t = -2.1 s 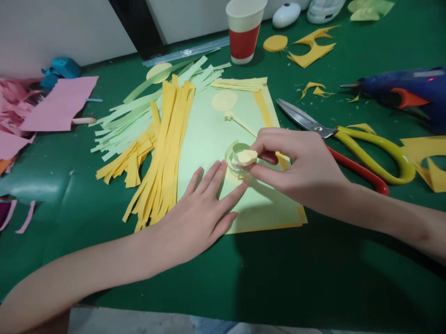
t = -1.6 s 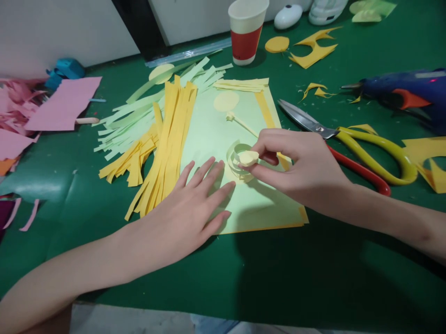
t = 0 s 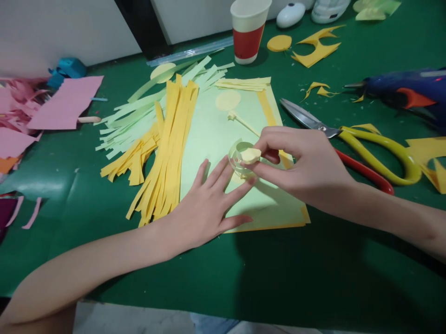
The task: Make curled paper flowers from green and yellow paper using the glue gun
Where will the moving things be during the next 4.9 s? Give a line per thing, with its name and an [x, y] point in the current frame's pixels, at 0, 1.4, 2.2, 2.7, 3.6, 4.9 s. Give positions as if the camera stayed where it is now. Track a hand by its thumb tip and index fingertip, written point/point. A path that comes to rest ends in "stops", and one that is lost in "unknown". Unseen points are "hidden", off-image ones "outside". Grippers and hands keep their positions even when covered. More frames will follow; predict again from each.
left hand: [253, 219]/[255, 179] [261, 213]/[260, 177] stops

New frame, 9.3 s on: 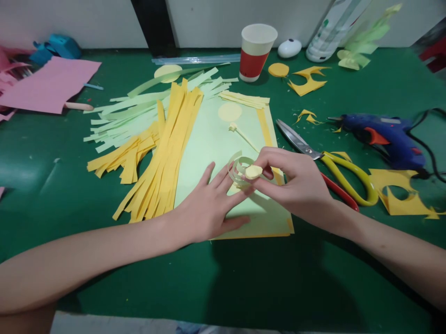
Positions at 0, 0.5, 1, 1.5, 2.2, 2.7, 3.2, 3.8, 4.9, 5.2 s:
right hand: [247, 173]/[259, 185] [249, 174]/[259, 186] [254, 176]/[249, 183] [246, 176]/[248, 176] [248, 172]/[246, 176] [254, 175]/[247, 181] [251, 174]/[245, 180] [253, 174]/[243, 163] [257, 169]/[245, 158] [251, 175]/[238, 163]

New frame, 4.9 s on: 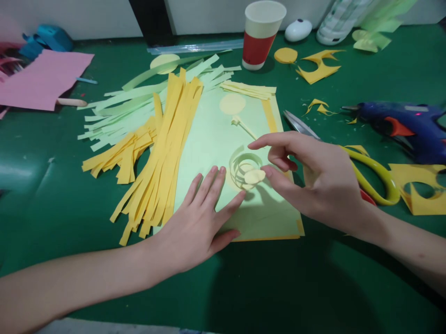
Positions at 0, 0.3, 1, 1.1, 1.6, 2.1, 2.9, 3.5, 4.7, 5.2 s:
curled green and yellow paper flower: [247, 173] [246, 172] [247, 174] [248, 173] [255, 134] [230, 142] [200, 150] [208, 143] hidden hidden
right hand: [264, 166]/[251, 155] [257, 173]/[243, 160] [258, 178]/[256, 184] [258, 180]/[259, 184] [274, 137]/[282, 142] [242, 141]/[246, 144] [244, 110]/[235, 104] [255, 143]/[249, 144] unknown

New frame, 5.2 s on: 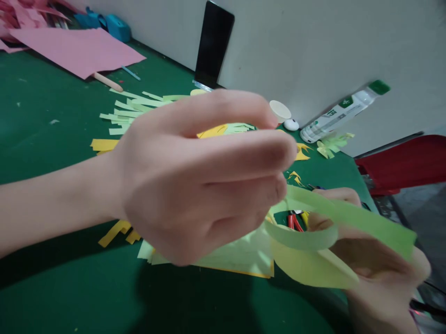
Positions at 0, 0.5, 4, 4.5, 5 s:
curled green and yellow paper flower: hidden [286, 179] [278, 254] [267, 240] [255, 232]
right hand: [305, 248]/[312, 250] [325, 217]/[380, 197] unknown

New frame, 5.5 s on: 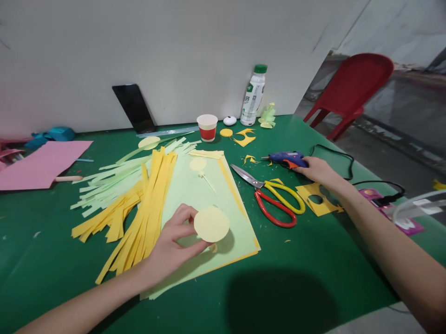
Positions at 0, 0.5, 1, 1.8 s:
curled green and yellow paper flower: [212, 227] [215, 224] [218, 205] [224, 215]
blue hot glue gun: [289, 161] hidden hidden [246, 182]
left hand: [211, 236]/[214, 241] [213, 230]/[217, 227] [216, 214]/[221, 214] [217, 225]/[217, 223]

